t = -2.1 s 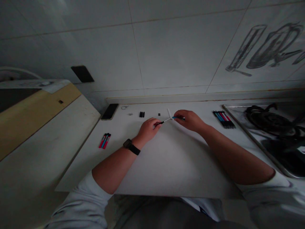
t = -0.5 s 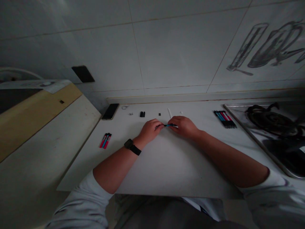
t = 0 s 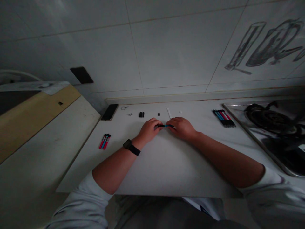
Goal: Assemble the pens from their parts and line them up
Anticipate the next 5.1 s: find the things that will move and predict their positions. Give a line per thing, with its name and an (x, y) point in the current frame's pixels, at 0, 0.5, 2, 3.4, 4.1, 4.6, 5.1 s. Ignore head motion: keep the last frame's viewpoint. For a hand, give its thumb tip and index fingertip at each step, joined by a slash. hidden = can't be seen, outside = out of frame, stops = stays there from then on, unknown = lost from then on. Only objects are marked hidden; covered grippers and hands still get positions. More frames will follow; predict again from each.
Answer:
blue pen barrel: (168, 126) (170, 125) (170, 125) (170, 124) (169, 119) (172, 118) (178, 115)
black pen grip with refill: (161, 126) (163, 125) (163, 124) (164, 124) (162, 123) (168, 125) (175, 123)
left hand: (162, 128)/(162, 126) (161, 125)/(160, 126) (159, 123)/(159, 128) (161, 124)/(161, 127) (161, 126)/(160, 127) (165, 129)/(163, 132) (163, 126)/(164, 130)
right hand: (168, 127)/(167, 126) (168, 126)/(167, 125) (169, 125)/(167, 124) (169, 125)/(167, 124) (171, 119)/(172, 117) (174, 115)/(175, 109) (179, 109)/(183, 106)

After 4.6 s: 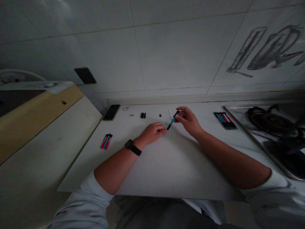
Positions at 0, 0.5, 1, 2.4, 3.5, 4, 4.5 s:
blue pen barrel: (173, 119) (179, 117) (198, 103) (218, 111) (215, 118) stops
black pen grip with refill: (169, 127) (177, 124) (192, 110) hidden hidden hidden hidden
right hand: (175, 116)/(177, 110) (181, 111)/(185, 108) (200, 98)/(207, 95) (215, 110)/(216, 109) (215, 117)/(215, 116) (215, 116)/(216, 115) unknown

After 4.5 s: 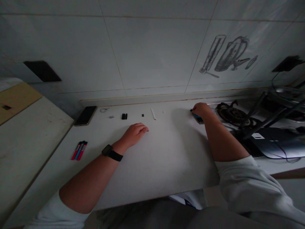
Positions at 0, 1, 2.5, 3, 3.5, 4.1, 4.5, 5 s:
red pen barrel: (82, 151) hidden (98, 148) (148, 132) (144, 129) (140, 122) stops
left hand: (147, 128)/(148, 133) (146, 129)/(147, 130) (103, 143)/(99, 144) (147, 136)/(146, 134) (145, 132)/(144, 130) (142, 120)/(141, 123) stops

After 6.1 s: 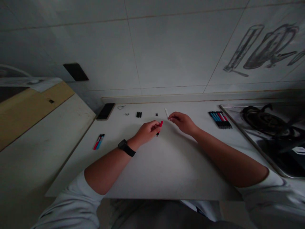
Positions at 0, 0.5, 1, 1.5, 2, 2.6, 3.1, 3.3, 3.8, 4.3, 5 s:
red pen barrel: (160, 127) (162, 128) (162, 128) (165, 123) (180, 119) (179, 126) (188, 129) stops
silver pen tip: (128, 114) (128, 114) (128, 114) (128, 114) (128, 114) (128, 114) (128, 114) (128, 114) (128, 114) (128, 114) (135, 111)
black pen grip: (141, 114) (141, 114) (141, 114) (141, 114) (141, 114) (141, 114) (141, 114) (141, 114) (141, 114) (141, 114) (157, 112)
left hand: (161, 128)/(161, 128) (163, 130)/(163, 130) (163, 130)/(163, 130) (161, 126)/(162, 127) (155, 121)/(157, 123) (154, 122)/(156, 123) (127, 114)/(127, 108) (127, 116)/(126, 111) (127, 115)/(127, 113) (130, 115)/(131, 113) (137, 111)/(137, 111)
right hand: (170, 119)/(169, 119) (166, 122)/(166, 122) (165, 123)/(164, 122) (168, 119)/(168, 118) (180, 122)/(179, 122) (178, 130)/(177, 129) (171, 123)/(170, 123) (159, 123)/(158, 122) (147, 117)/(141, 115) (143, 116)/(141, 116) (158, 111)/(157, 113)

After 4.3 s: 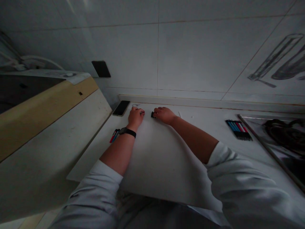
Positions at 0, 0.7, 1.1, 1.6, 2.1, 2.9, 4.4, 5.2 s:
silver pen tip: (143, 113) (152, 111) (176, 121) (174, 126) stops
black pen grip: (155, 114) (175, 114) (182, 124) (178, 126) stops
left hand: (143, 114)/(144, 113) (152, 111)/(152, 111) (174, 122)/(173, 121) (172, 127)/(170, 125) (173, 126)/(171, 127) (172, 125)/(169, 131) (171, 127)/(171, 126) (172, 127)/(171, 128)
right hand: (156, 116)/(155, 117) (175, 113)/(174, 115) (182, 124)/(179, 124) (180, 127)/(178, 124) (180, 128)/(179, 126) (180, 130)/(177, 128) (179, 129)/(178, 127) (179, 130)/(178, 130)

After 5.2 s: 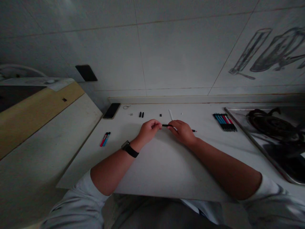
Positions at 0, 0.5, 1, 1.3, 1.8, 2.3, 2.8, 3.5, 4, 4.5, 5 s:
black pen grip: (165, 125) (163, 128) (160, 121) (160, 122) (160, 121) (160, 121) (164, 125) (166, 127) (165, 126) (162, 122) (162, 122)
small pen spring: (161, 115) (161, 115) (161, 115) (161, 115) (163, 115) (165, 118) (169, 123) (170, 125) hidden hidden hidden
right hand: (168, 127)/(168, 128) (166, 130)/(166, 129) (167, 118)/(165, 114) (165, 118)/(162, 115) (166, 116)/(163, 114) (167, 117)/(166, 118) (173, 123)/(171, 124) (171, 125)/(170, 125) (176, 118)/(172, 120) (177, 119)/(174, 117) (176, 121)/(173, 120)

